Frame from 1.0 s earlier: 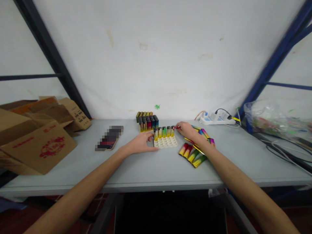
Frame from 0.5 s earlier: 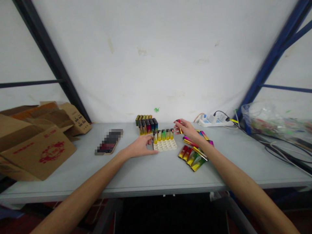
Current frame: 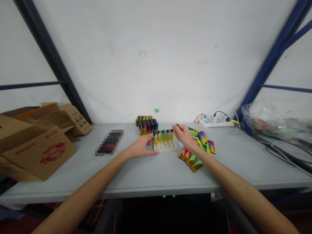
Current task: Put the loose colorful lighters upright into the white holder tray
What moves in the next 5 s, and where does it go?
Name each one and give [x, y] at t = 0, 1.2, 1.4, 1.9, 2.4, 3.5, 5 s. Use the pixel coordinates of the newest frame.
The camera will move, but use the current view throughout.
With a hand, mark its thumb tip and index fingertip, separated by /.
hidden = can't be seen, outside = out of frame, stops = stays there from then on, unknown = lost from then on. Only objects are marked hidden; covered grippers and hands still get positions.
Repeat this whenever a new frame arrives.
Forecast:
red and gold lighter: [178, 127] [160, 137] stops
right hand: [172, 125]/[178, 134] [162, 137]/[164, 139] [161, 137]/[164, 139] [160, 138]/[162, 137] [160, 136]/[163, 138] [173, 126]/[177, 131] [171, 125]/[175, 131]

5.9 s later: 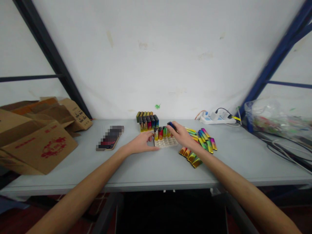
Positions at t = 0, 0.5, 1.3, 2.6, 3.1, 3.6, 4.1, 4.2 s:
blue and gold lighter: [172, 126] [165, 132] stops
magenta and gold lighter: hidden hidden hidden [180, 123] [176, 130] [176, 122] [170, 132] [169, 132]
right hand: [167, 126]/[168, 130] [165, 130]/[170, 134] [176, 125]/[180, 129] [173, 121]/[178, 130] [170, 128]/[175, 135] [173, 123]/[174, 126] [171, 131]/[174, 134] [170, 132]/[173, 135]

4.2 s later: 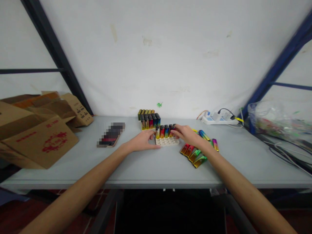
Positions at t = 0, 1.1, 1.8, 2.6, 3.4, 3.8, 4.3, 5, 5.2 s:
dark gold lighter: hidden [190, 126] [180, 125] [180, 124] [175, 131] stops
right hand: [172, 131]/[175, 134] [189, 126]/[190, 127] [178, 118]/[180, 129] [179, 117]/[174, 123] [175, 129]/[176, 130] [176, 130]/[176, 131] [187, 125]/[188, 127] [199, 130]/[200, 130] [198, 126]/[200, 129]

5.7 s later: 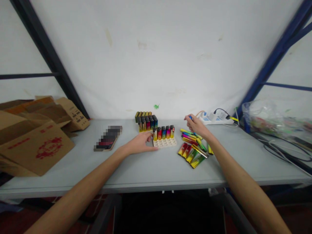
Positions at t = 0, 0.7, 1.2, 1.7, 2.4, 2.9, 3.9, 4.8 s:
blue and gold lighter: [191, 119] [179, 126] [176, 126] [168, 131] [157, 136] stops
blue and gold lighter: hidden [195, 134] [195, 134] [195, 134] [195, 134] [195, 134] [196, 131] [173, 132]
right hand: [185, 116]/[186, 121] [172, 124]/[177, 133] [170, 125]/[173, 130] [162, 133]/[166, 137] [159, 136]/[161, 138] [159, 137]/[160, 138] [195, 132]/[196, 134] [170, 125]/[173, 135]

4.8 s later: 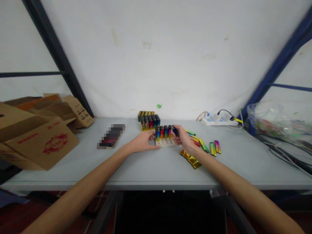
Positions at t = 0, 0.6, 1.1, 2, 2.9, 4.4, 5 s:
blue and gold lighter: [175, 131] [172, 133] [166, 134] [162, 133] stops
green and gold lighter: [191, 133] [191, 133] [191, 133] [191, 133] [187, 124] [174, 135] [170, 130]
right hand: [173, 125]/[175, 135] [170, 127]/[170, 138] [163, 132]/[165, 134] [162, 134]/[165, 136] [185, 126]/[186, 128] [171, 129]/[175, 139] [167, 132]/[169, 135]

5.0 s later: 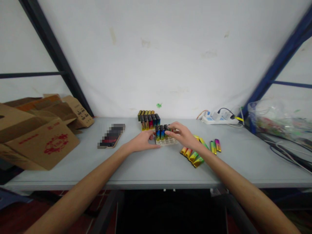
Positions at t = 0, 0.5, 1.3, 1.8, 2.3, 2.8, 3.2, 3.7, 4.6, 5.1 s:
blue and gold lighter: hidden hidden [192, 129] [187, 121] [183, 124] [179, 128] [177, 127] [171, 132] stops
right hand: [167, 131]/[169, 134] [166, 132]/[172, 137] [189, 130]/[189, 129] [184, 124]/[185, 125] [176, 121]/[181, 130] [173, 126]/[176, 133] [171, 125]/[172, 129] [170, 132]/[173, 135] [191, 136]/[191, 136] [189, 138]/[189, 137]

